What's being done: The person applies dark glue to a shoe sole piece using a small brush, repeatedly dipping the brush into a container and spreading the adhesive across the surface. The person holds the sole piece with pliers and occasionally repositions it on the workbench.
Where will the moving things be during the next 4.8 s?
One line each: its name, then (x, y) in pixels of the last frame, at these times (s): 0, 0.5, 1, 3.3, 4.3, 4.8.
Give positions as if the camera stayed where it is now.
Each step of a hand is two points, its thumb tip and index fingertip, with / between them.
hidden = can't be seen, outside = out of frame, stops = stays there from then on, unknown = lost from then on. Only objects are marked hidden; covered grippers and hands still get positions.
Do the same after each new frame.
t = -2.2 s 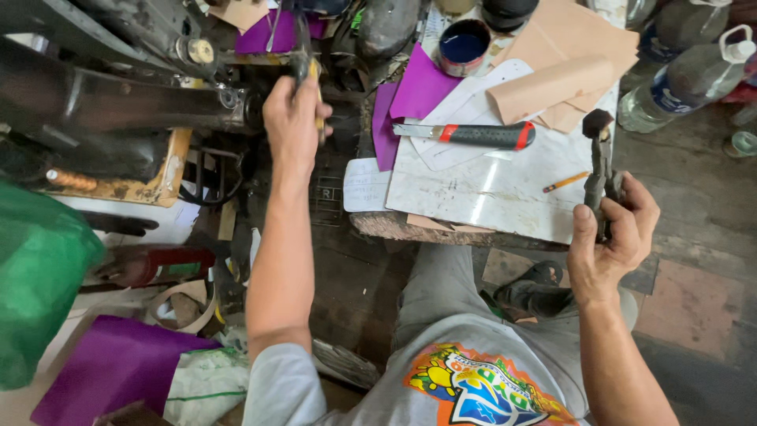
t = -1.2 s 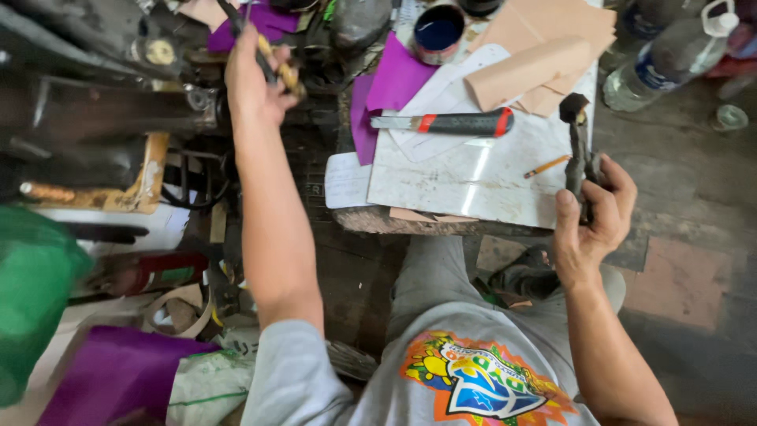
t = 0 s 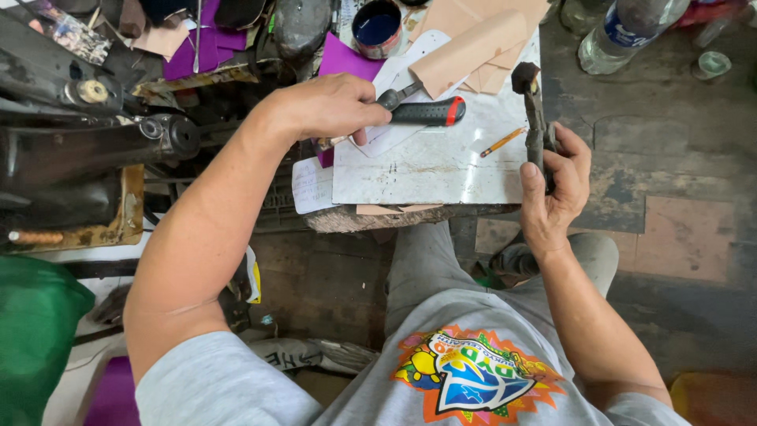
pliers with yellow and black handles: (383, 105) (393, 99) (385, 150) (405, 204) (438, 200) (440, 207)
dark plier-handled dauber brush: (536, 128) (535, 128) (595, 117) hidden (543, 184) (595, 178)
curved leather sole piece: (468, 54) (473, 53) (478, 61) (495, 132) (522, 128) (527, 141)
left hand: (384, 118)/(366, 128) (394, 113)/(376, 125) (378, 171)/(375, 177) (402, 232)/(390, 227) (437, 236)/(421, 232) (427, 233)/(416, 243)
right hand: (530, 167)/(534, 156) (531, 167)/(535, 157) (590, 159)/(572, 153) (466, 21)/(498, 25) (546, 211)/(561, 201) (581, 192)/(598, 182)

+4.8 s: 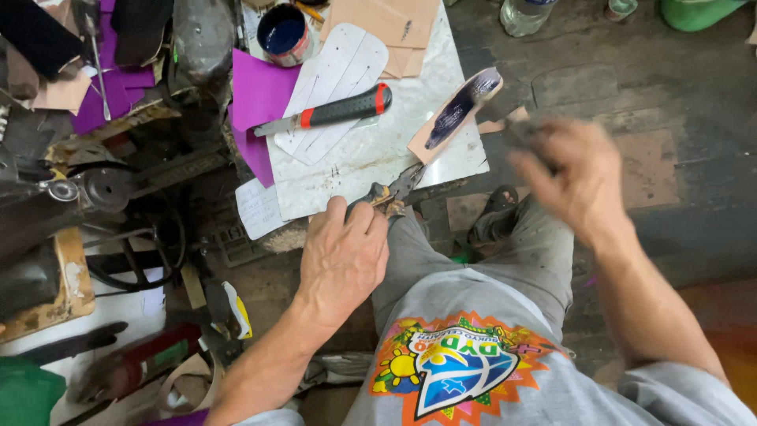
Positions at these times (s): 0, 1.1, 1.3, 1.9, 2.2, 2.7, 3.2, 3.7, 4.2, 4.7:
pliers with yellow and black handles: (386, 199) (386, 198) (385, 198) (381, 194) (381, 193) (378, 198) (376, 203) (374, 208) stops
dark plier-handled dauber brush: (525, 135) (480, 140) (462, 169) (480, 160) (482, 155) (465, 175) (483, 170) (494, 164) (520, 133) (490, 171)
curved leather sole piece: (457, 114) (460, 111) (457, 114) (455, 112) (453, 111) (449, 117) (446, 122) (443, 130) (441, 131) (446, 125)
left hand: (379, 228)/(371, 240) (382, 233)/(371, 238) (380, 232)/(370, 237) (381, 229)/(368, 228) (381, 224)/(367, 227) (381, 225)/(367, 228) (372, 232)/(366, 230) (370, 240)/(351, 243) (366, 240)/(363, 238) (366, 233)/(365, 230)
right hand: (516, 152)/(529, 139) (479, 182)/(494, 162) (474, 199)/(481, 180) (482, 188)/(496, 171) (482, 187)/(498, 171) (475, 202)/(484, 187) (482, 194)/(496, 182) (502, 183)/(509, 166) (510, 165)/(528, 157) (489, 201)/(503, 188)

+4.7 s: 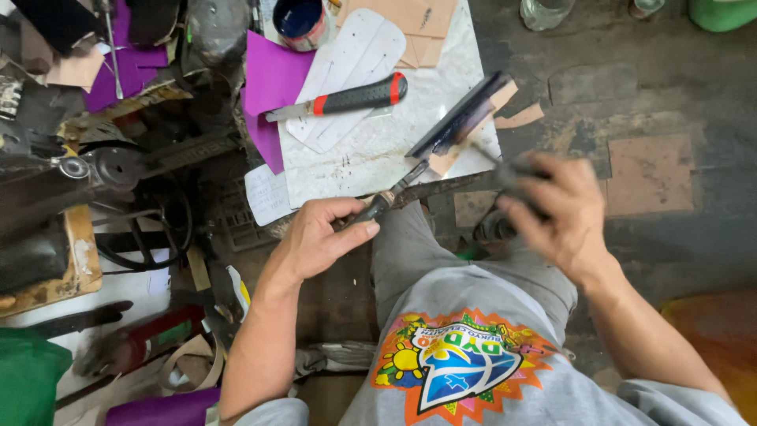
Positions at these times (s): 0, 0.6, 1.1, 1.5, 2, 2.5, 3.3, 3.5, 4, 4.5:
dark plier-handled dauber brush: (504, 170) (494, 180) (520, 165) (511, 176) (515, 167) (533, 150) (532, 137) (480, 189) (537, 146) (554, 120)
left hand: (374, 228)/(373, 224) (380, 226)/(379, 225) (380, 222)/(378, 219) (378, 227)/(379, 226) (375, 227)/(374, 228) (378, 227)/(378, 226) (388, 231)/(377, 225) (392, 230)/(381, 225) stops
right hand: (501, 201)/(517, 189) (496, 207)/(509, 193) (518, 198)/(536, 186) (509, 202)/(525, 192) (514, 187)/(530, 180) (523, 181)/(539, 174) (525, 163)/(542, 158) (489, 206)/(501, 196) (532, 171)/(539, 155) (544, 153)/(559, 142)

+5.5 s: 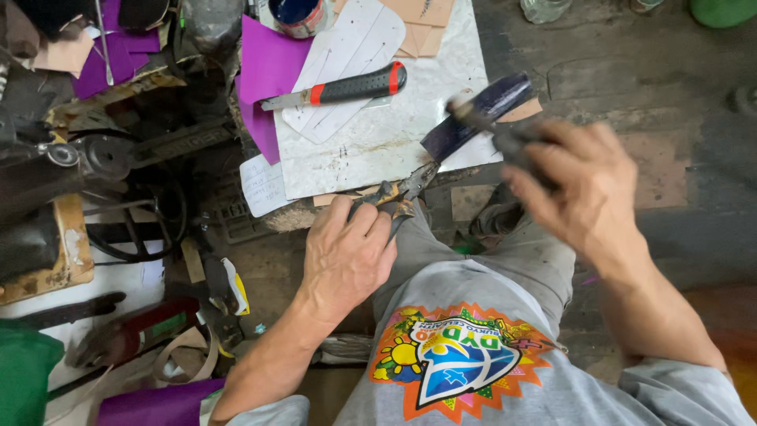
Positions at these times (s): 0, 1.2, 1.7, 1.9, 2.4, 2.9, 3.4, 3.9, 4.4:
pliers with yellow and black handles: (395, 199) (390, 197) (390, 194) (388, 197) (385, 197) (385, 193) (386, 192) (381, 188) (378, 186)
dark plier-handled dauber brush: (506, 141) (480, 168) (481, 178) (516, 141) (550, 117) (529, 136) (479, 180) (514, 158) (497, 151)
curved leather sole piece: (478, 116) (473, 108) (468, 107) (466, 113) (467, 115) (461, 112) (465, 109) stops
left hand: (390, 228)/(376, 235) (393, 223)/(375, 229) (394, 220)/(379, 219) (395, 224)/(380, 221) (385, 224)/(378, 224) (380, 223)/(374, 217) (380, 218)/(378, 213) (377, 208)/(376, 209) (373, 206)/(368, 209)
right hand: (506, 171)/(520, 156) (487, 194)/(498, 175) (490, 203)/(500, 188) (510, 176)/(530, 167) (538, 148)/(560, 142) (519, 175)/(538, 163) (490, 205)/(503, 192) (511, 194)/(526, 183) (500, 181)/(513, 175)

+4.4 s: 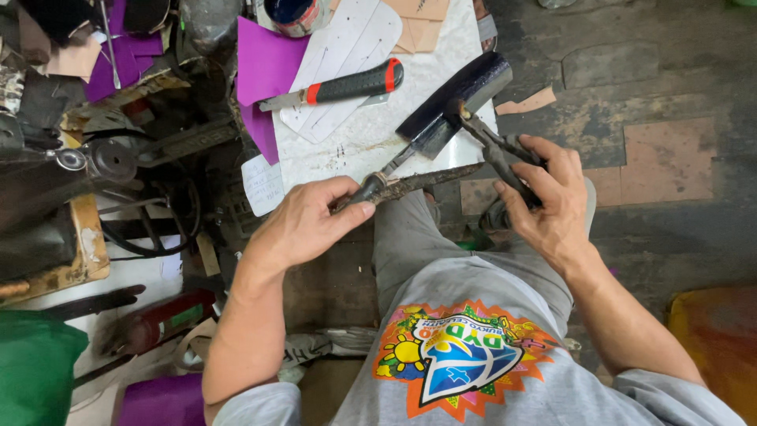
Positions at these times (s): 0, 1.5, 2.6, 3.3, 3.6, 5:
dark plier-handled dauber brush: (494, 148) (466, 176) (527, 153) (482, 191) (577, 120) (501, 153)
curved leather sole piece: (455, 102) (460, 101) (472, 106) (468, 105) (465, 109) (468, 92)
left hand: (367, 206)/(364, 209) (365, 196)/(364, 200) (360, 198)/(367, 210) (355, 202)/(363, 215) (354, 205)/(362, 218) (382, 218)/(369, 213)
right hand: (498, 179)/(510, 172) (480, 203)/(491, 193) (523, 178)/(541, 170) (493, 220)/(507, 209) (564, 153)/(582, 151) (506, 180)/(521, 166)

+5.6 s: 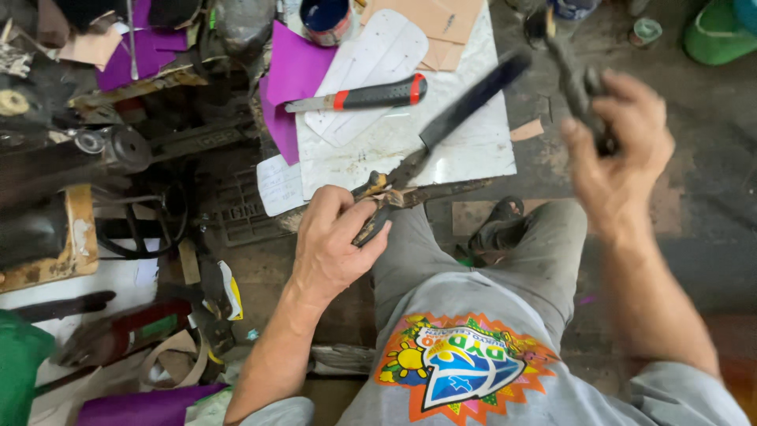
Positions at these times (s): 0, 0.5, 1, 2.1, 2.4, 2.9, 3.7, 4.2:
pliers with yellow and black handles: (386, 191) (366, 189) (370, 180) (403, 161) stops
dark plier-handled dauber brush: (575, 85) hidden hidden (552, 144) (550, 143) (523, 150) (543, 129) (524, 141)
curved leather sole piece: (475, 99) (446, 111) (470, 107) (487, 129) (488, 130) (482, 130) stops
left hand: (386, 216)/(370, 205) (371, 211)/(345, 194) (349, 181)/(360, 157) (387, 170)/(405, 148) stops

